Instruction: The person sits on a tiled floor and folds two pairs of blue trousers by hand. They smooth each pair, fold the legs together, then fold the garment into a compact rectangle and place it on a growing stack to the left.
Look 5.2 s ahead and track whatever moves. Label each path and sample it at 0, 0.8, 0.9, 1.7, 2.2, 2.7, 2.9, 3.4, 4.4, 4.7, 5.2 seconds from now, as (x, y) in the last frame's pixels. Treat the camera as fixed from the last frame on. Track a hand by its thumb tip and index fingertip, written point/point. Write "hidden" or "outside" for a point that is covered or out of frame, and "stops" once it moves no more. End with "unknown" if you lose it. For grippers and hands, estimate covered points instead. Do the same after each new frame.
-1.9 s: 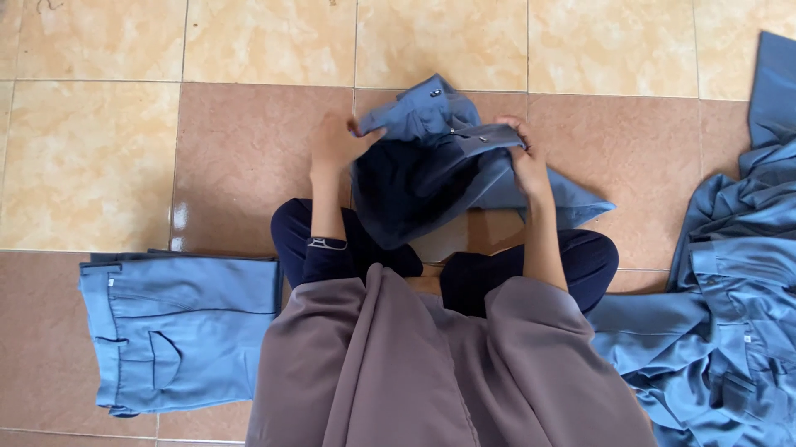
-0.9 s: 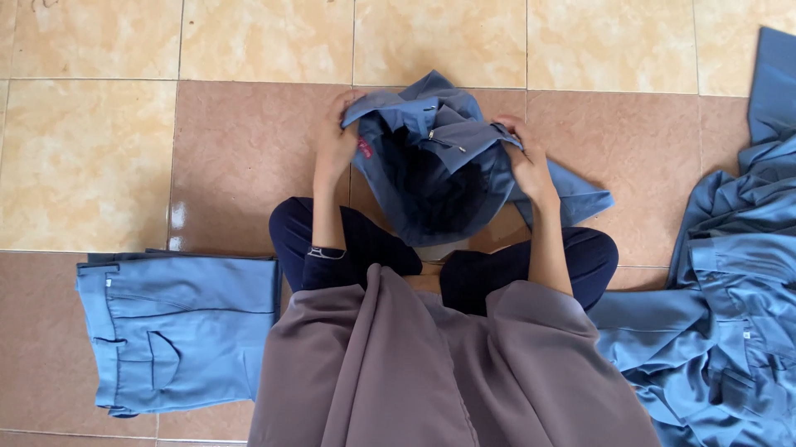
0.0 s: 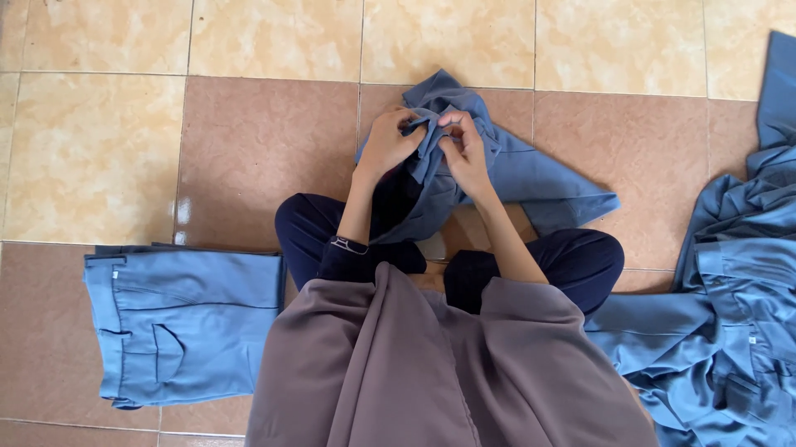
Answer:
blue trousers: (445, 168) (445, 168) (445, 168) (442, 158) (433, 153) (433, 151) (429, 152) (426, 147) (458, 107) (464, 124) (459, 129)
left hand: (427, 124)/(426, 118) (438, 120)/(436, 97) (438, 129)/(436, 95) (417, 104)/(433, 83) (387, 93)/(406, 87) (357, 89)/(379, 87) (358, 94)/(378, 91) (307, 73)/(324, 67) (284, 128)/(286, 118) (332, 158)/(335, 136) (378, 142)/(381, 140)
right hand: (446, 137)/(439, 123) (436, 114)/(433, 103) (432, 114)/(432, 105) (447, 105)/(451, 113) (436, 159)/(434, 141) (453, 124)/(456, 130) (443, 144)/(431, 138) (450, 163)/(454, 148) (508, 161)/(509, 170) (481, 180)/(483, 188) (484, 192)/(488, 193)

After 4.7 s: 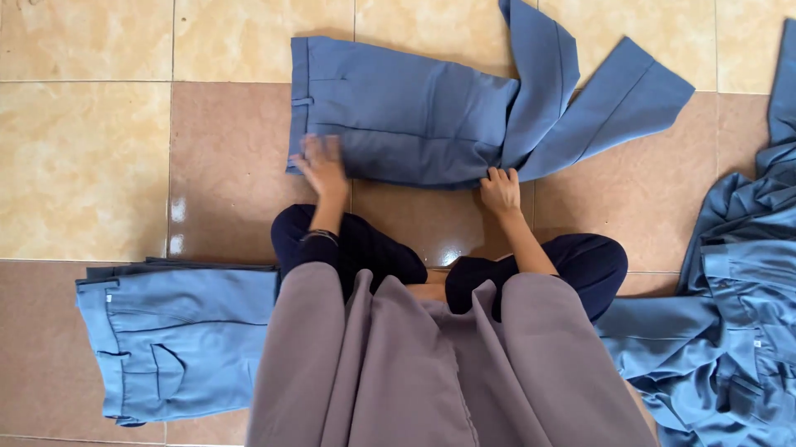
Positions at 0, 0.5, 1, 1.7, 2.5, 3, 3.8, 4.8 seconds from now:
blue trousers: (466, 122) (460, 126) (425, 131) (437, 134) (405, 97) (405, 125) (394, 110) (378, 131)
left hand: (329, 161)/(333, 138) (377, 142)/(380, 140) (307, 101)/(309, 86) (386, 193)/(377, 154) (266, 136)/(271, 111) (419, 206)/(421, 161) (405, 127)/(404, 115) (337, 115)/(340, 107)
right hand: (484, 179)/(487, 186) (487, 190)/(491, 191) (487, 191)/(493, 179) (568, 158)/(571, 158) (528, 149)/(534, 139) (487, 193)/(492, 197) (494, 128)/(504, 127) (490, 211)/(494, 196)

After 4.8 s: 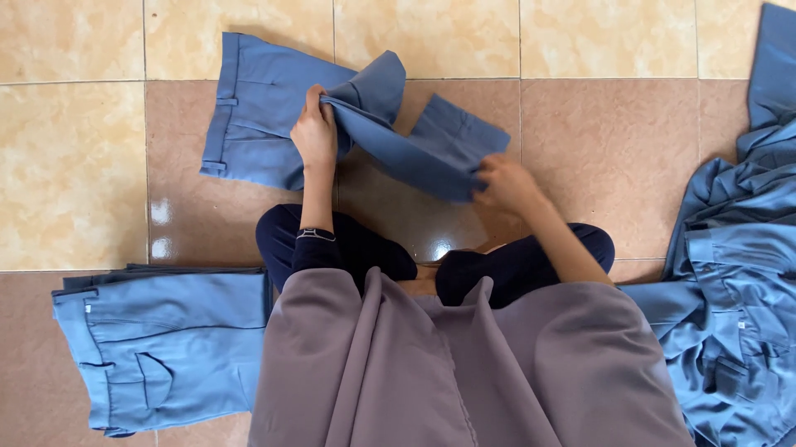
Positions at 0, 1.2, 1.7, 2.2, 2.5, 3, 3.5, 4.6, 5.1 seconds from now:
blue trousers: (361, 118) (350, 135) (345, 130) (344, 125) (361, 124) (396, 24) (396, 108) (352, 113) (321, 127)
left hand: (318, 103)/(320, 94) (295, 170)/(307, 167) (289, 173)/(300, 174) (291, 169)/(296, 165) (342, 180)/(308, 143) (273, 69)/(269, 46) (379, 164)/(366, 129) (373, 153)/(341, 125) (335, 167)/(295, 138)
right hand: (477, 196)/(480, 181) (460, 107)/(465, 103) (441, 94)/(439, 87) (483, 97)/(494, 95) (553, 102)/(554, 92) (637, 20)/(620, 9) (575, 166)/(581, 148) (526, 173)/(530, 147) (530, 153)/(549, 142)

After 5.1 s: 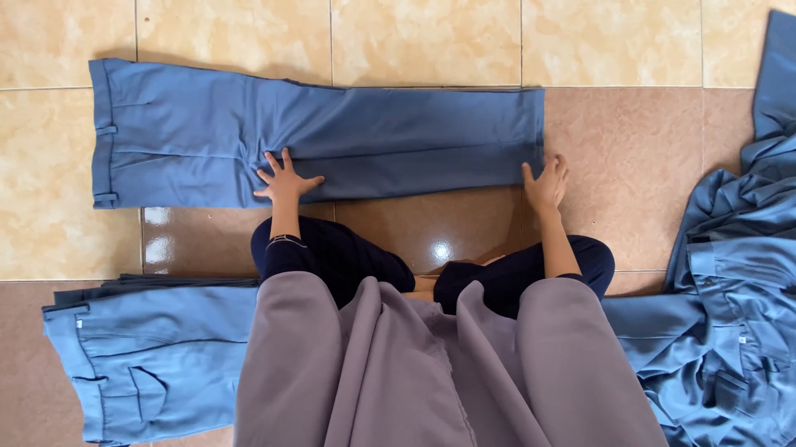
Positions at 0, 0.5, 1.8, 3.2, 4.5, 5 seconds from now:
blue trousers: (311, 139) (313, 140) (310, 137) (365, 146) (350, 142) (421, 144)
left hand: (325, 179)/(285, 150) (374, 173)/(350, 139) (454, 150)/(445, 147) (441, 167)/(437, 151) (357, 168)/(351, 152) (427, 178)/(424, 155)
right hand: (524, 166)/(543, 155) (534, 162)/(545, 164) (446, 166)/(450, 163) (528, 171)/(535, 169) (492, 160)/(501, 157) (549, 150)/(557, 149)

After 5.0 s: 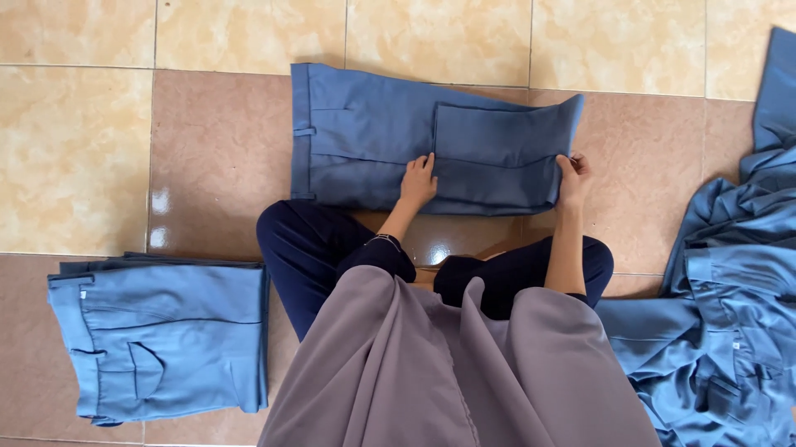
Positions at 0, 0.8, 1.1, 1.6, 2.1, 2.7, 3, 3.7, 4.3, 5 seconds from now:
blue trousers: (429, 143) (397, 140) (394, 139) (431, 148) (433, 149) (422, 147) (428, 152) (489, 71) (446, 147) (443, 157)
left hand: (433, 177)/(431, 154) (441, 145)/(433, 138) (410, 150)/(399, 143) (446, 170)/(437, 153) (402, 152)/(397, 131) (354, 157)/(349, 138) (367, 159)/(343, 149) (393, 122)/(414, 131) (402, 174)/(385, 168) (430, 176)/(420, 149)
right hand: (555, 154)/(563, 153) (493, 165)/(500, 163) (479, 168)/(489, 167) (515, 171)/(527, 169) (506, 170)/(513, 158) (470, 165)/(481, 146) (473, 167)/(486, 160) (501, 109)/(493, 106) (443, 217)/(430, 191) (452, 176)/(472, 151)

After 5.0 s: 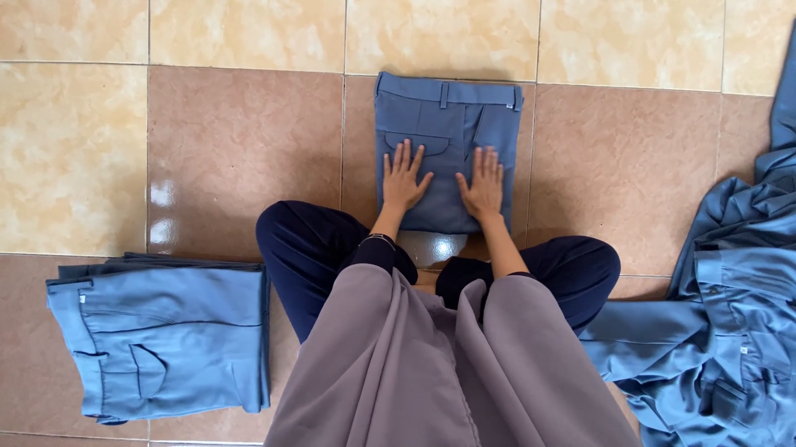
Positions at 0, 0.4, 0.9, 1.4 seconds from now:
left hand: (432, 173)/(423, 145) (377, 154)/(353, 132) (413, 157)/(392, 155) (405, 150)/(389, 142)
right hand: (455, 174)/(476, 147) (495, 169)/(519, 151) (489, 161)/(498, 165) (495, 158)/(495, 163)

